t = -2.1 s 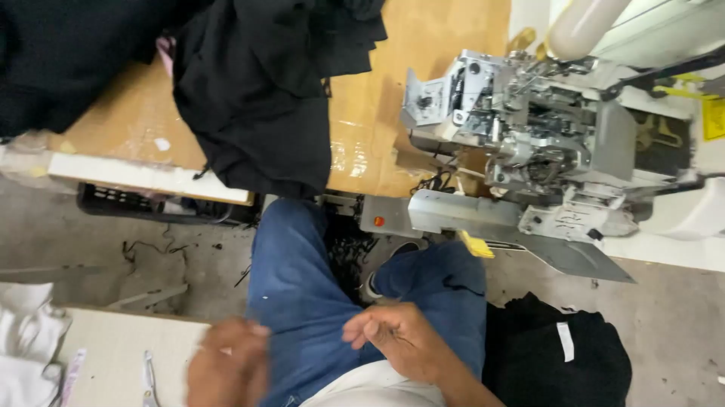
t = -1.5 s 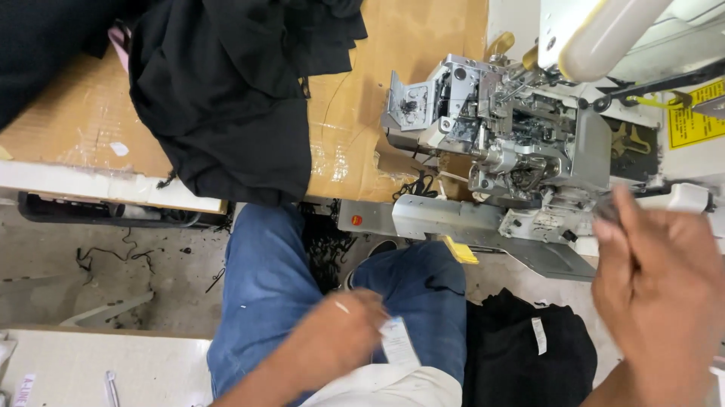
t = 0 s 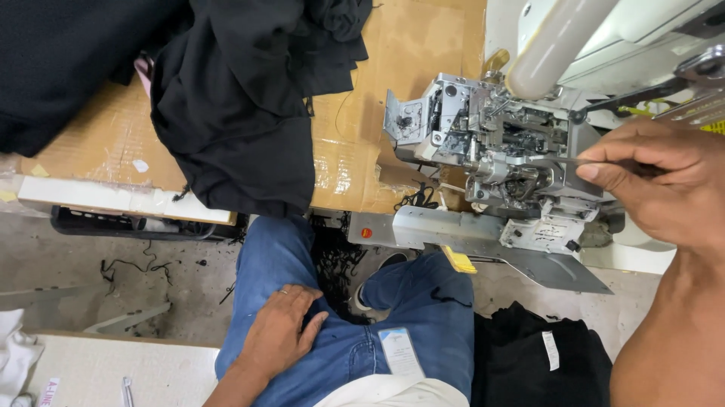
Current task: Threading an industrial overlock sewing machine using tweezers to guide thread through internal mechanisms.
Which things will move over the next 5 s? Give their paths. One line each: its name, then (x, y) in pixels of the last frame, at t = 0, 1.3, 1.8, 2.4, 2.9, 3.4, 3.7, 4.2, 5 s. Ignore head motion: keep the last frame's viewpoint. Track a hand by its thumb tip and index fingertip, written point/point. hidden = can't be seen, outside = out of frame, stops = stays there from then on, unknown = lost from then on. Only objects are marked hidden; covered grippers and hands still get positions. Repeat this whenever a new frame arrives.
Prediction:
metal tweezers: (566, 161) (584, 226) (552, 241) (585, 250) (455, 303) (497, 280) (522, 266) (531, 264) (545, 261)
left hand: (325, 314)/(321, 297) (484, 204)/(485, 217) (498, 233)/(477, 234) (425, 145)/(422, 95) outside (463, 298)/(468, 294) (450, 278)/(481, 275) (458, 337)/(477, 304) (437, 284)/(441, 271)
right hand: (584, 167)/(586, 155) (568, 234)/(576, 210) (508, 221)/(529, 250) (542, 212)/(546, 254) (457, 246)/(463, 280) (485, 369)/(482, 384) (505, 248)/(486, 285) (460, 279)/(442, 275) (466, 251)/(469, 256)

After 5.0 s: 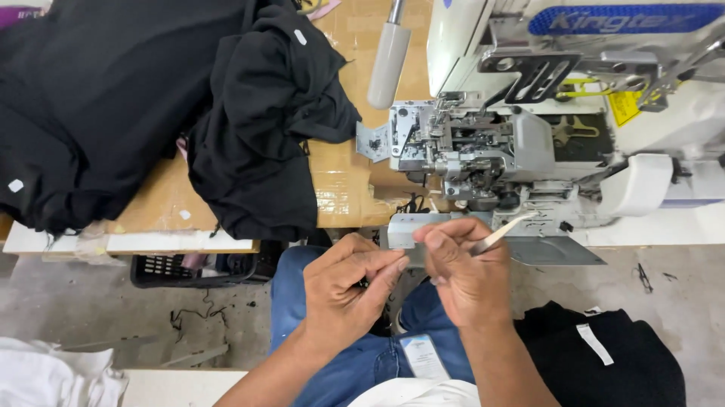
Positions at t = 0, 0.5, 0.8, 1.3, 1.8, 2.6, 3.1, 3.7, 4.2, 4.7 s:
metal tweezers: (498, 234) (510, 248) (509, 237) (505, 249) (498, 250) (476, 235) (478, 188) (481, 143) (466, 141) (484, 138)
left hand: (401, 264)/(401, 253) (404, 224)/(400, 247) (398, 214)/(397, 244) (433, 213)/(439, 233) (433, 211)/(441, 231) (443, 223)/(443, 238) (440, 225)/(443, 231) (364, 232)/(363, 242) (355, 228)/(356, 234) (370, 209)/(371, 218)
right hand: (430, 237)/(435, 241) (449, 233)/(459, 228) (513, 259)/(498, 221) (505, 264)/(513, 236) (505, 262)/(503, 247) (495, 247)/(498, 237) (526, 220)/(524, 219) (500, 141)/(506, 138) (482, 133)/(485, 144) (497, 136)/(502, 139)

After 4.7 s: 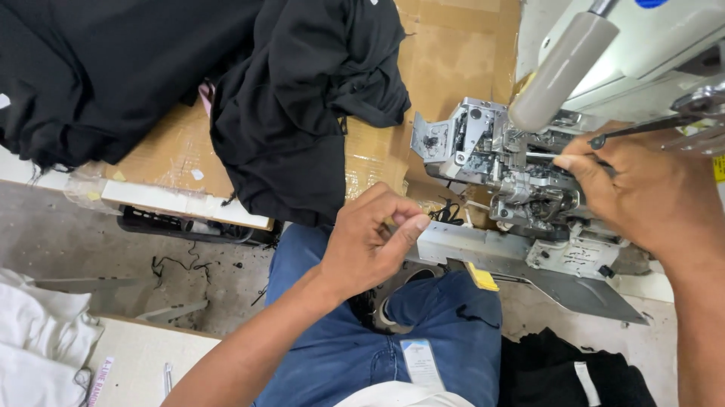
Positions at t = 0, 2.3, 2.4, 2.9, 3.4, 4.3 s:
metal tweezers: (546, 156) hidden hidden (543, 278) (544, 285) (539, 287)
left hand: (421, 218)/(417, 226) (479, 291)/(495, 269) (489, 298)/(507, 273) (510, 259)/(496, 191) (508, 274)/(503, 220) (506, 280)/(509, 233)
right hand: (564, 159)/(566, 162) (719, 355)/(699, 360) (697, 335)/(677, 341) (550, 295)/(564, 276) (556, 294)/(569, 287) (559, 288)/(567, 294)

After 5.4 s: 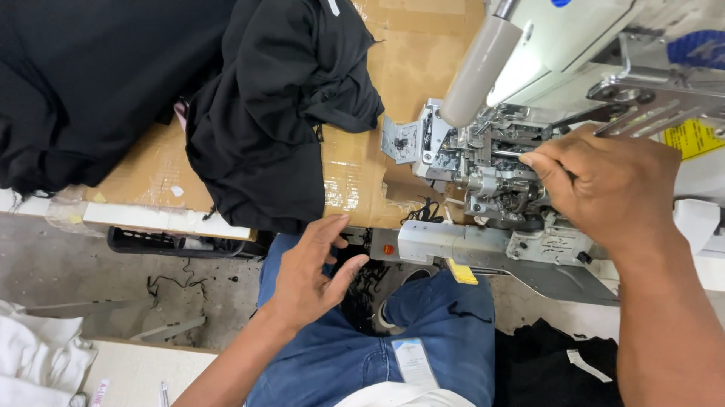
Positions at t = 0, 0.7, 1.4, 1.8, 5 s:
left hand: (362, 260)/(347, 219) (366, 260)/(355, 219) (353, 269)/(343, 229) (360, 266)/(352, 229) (465, 328)/(480, 317)
right hand: (529, 152)/(539, 156) (531, 157)/(546, 148) (527, 157)/(533, 150) (522, 156)/(518, 149) unknown

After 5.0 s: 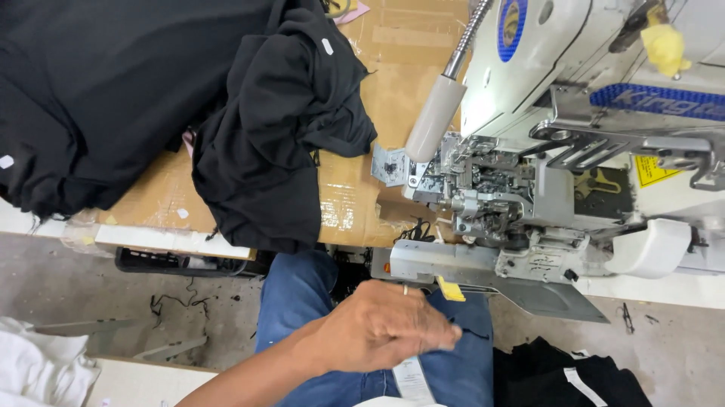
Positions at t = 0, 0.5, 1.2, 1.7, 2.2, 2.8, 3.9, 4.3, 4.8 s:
metal tweezers: hidden hidden (494, 303) (471, 296) (477, 233) (483, 172) (503, 174) (500, 173) (572, 202)
left hand: (443, 345)/(456, 334) (457, 287)/(450, 265) (449, 286)/(425, 214) (450, 293)/(431, 237) (438, 299)/(410, 239) (355, 270)/(336, 232) (431, 149)/(448, 131) (442, 133)/(450, 135) (349, 128)/(346, 130)

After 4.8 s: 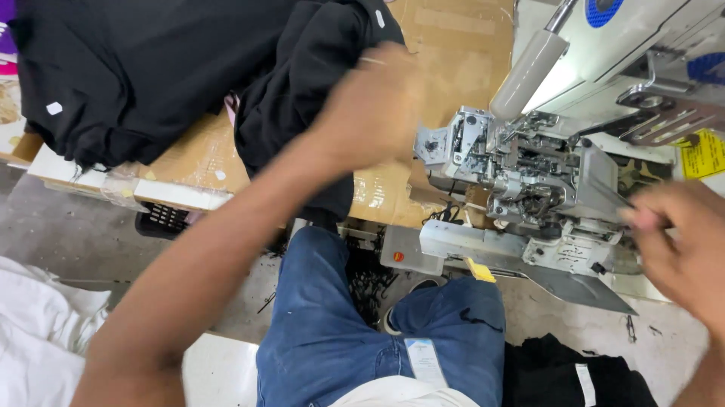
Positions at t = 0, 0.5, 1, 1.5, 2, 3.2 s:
metal tweezers: (612, 197) (614, 220) (561, 193) (550, 184) (558, 179) (557, 161)
left hand: (400, 104)/(395, 105) (169, 114)/(182, 124) (314, 304)/(305, 302) (320, 304)/(309, 299) (321, 304)/(310, 299) (471, 135)/(475, 139)
right hand: (628, 220)/(632, 217) (659, 236)/(636, 212) (600, 219)/(590, 200) (583, 200)/(567, 189) (590, 191)/(579, 184) (531, 158)/(532, 152)

